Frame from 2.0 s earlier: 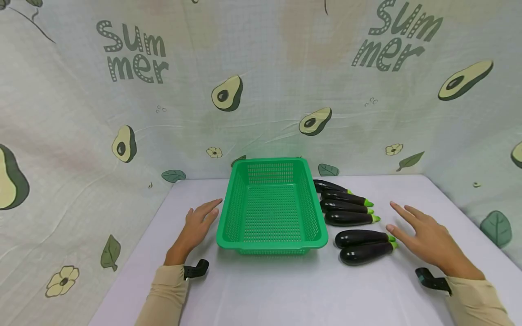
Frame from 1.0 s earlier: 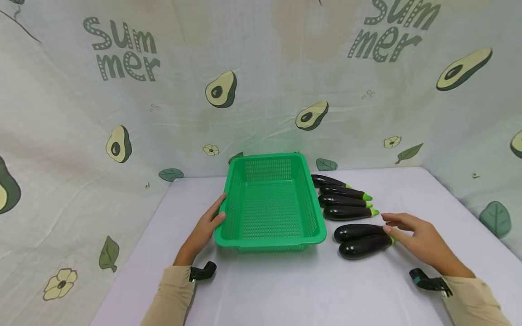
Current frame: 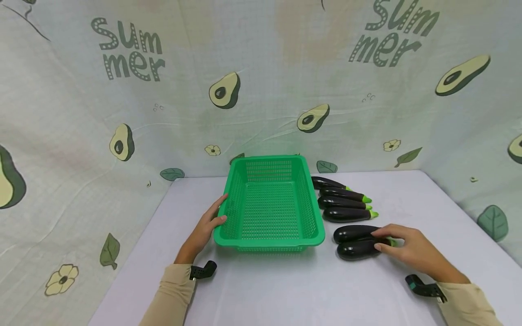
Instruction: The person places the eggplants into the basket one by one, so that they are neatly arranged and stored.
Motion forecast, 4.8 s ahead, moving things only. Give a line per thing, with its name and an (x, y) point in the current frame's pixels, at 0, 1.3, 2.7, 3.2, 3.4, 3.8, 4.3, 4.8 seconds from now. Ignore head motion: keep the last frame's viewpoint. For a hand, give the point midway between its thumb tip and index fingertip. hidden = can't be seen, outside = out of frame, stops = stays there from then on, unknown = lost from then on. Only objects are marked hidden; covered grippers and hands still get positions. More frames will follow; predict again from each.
dark purple eggplant with green stem: (363, 247) (359, 249) (352, 211) (347, 199) (343, 197) (336, 192) (327, 186) (315, 176)
right hand: (377, 243) (366, 252) (364, 214) (356, 203) (353, 201) (346, 195) (338, 189) (326, 180)

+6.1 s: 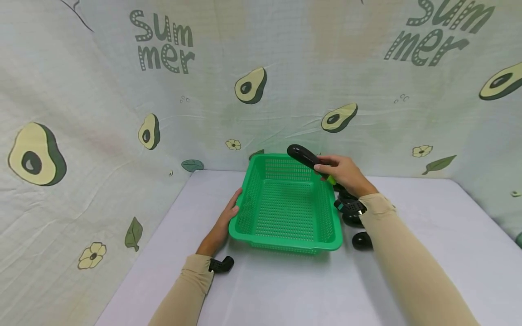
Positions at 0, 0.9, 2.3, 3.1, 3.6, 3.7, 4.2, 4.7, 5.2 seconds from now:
dark purple eggplant with green stem: (309, 160) (294, 164) (284, 171) (287, 176) (284, 181) stops
right hand: (318, 163) (302, 164) (292, 170) (293, 174) (294, 167) (294, 167) (298, 162) (316, 163) (346, 176)

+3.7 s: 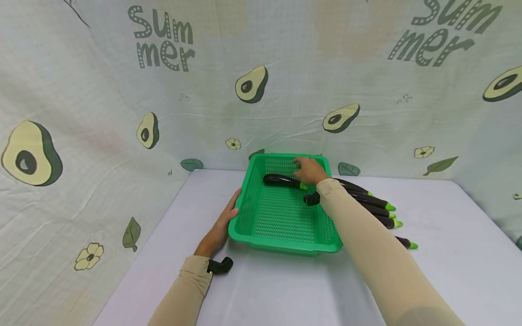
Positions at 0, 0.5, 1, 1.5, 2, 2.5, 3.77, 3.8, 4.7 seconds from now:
right hand: (295, 167) (299, 162) (317, 164) (348, 178) (372, 185) (381, 199) (399, 225) (399, 225) (393, 235)

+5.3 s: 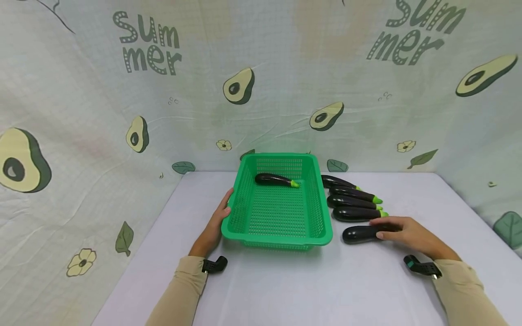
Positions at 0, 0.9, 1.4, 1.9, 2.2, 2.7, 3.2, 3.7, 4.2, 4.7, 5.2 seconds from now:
dark purple eggplant with green stem: (369, 234) (371, 221) (367, 216) (366, 212) (365, 211) (364, 210) (364, 209) (363, 208) (357, 203) (350, 202) (344, 197)
right hand: (379, 230) (384, 223) (386, 220) (383, 214) (380, 214) (377, 213) (378, 213) (376, 211) (371, 206) (366, 204) (359, 200)

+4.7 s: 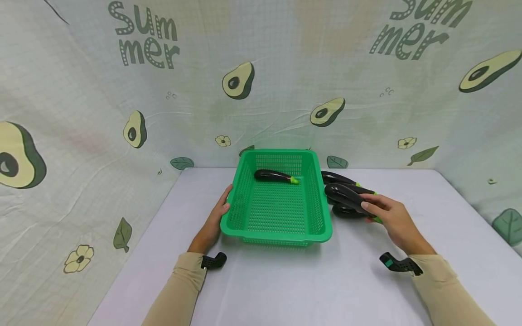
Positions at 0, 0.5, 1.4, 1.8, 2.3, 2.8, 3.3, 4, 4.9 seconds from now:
dark purple eggplant with green stem: (351, 199) (345, 195) (325, 183) (317, 177) (309, 169) (303, 168) (299, 166) (293, 165) (287, 163)
right hand: (366, 201) (360, 197) (339, 185) (330, 178) (323, 171) (317, 169) (311, 168) (305, 166) (299, 164)

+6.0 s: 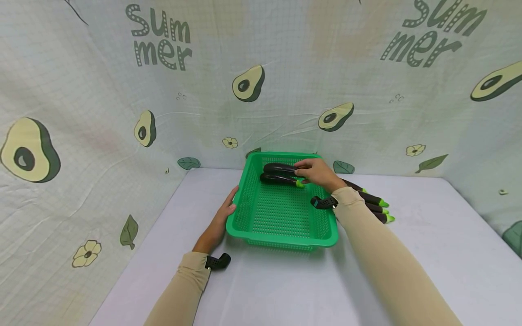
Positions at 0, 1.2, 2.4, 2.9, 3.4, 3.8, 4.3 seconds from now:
dark purple eggplant with green stem: (285, 170) (281, 176) (280, 184) stops
right hand: (297, 169) (290, 172) (289, 177) (290, 179) (291, 179) (291, 172) (304, 164)

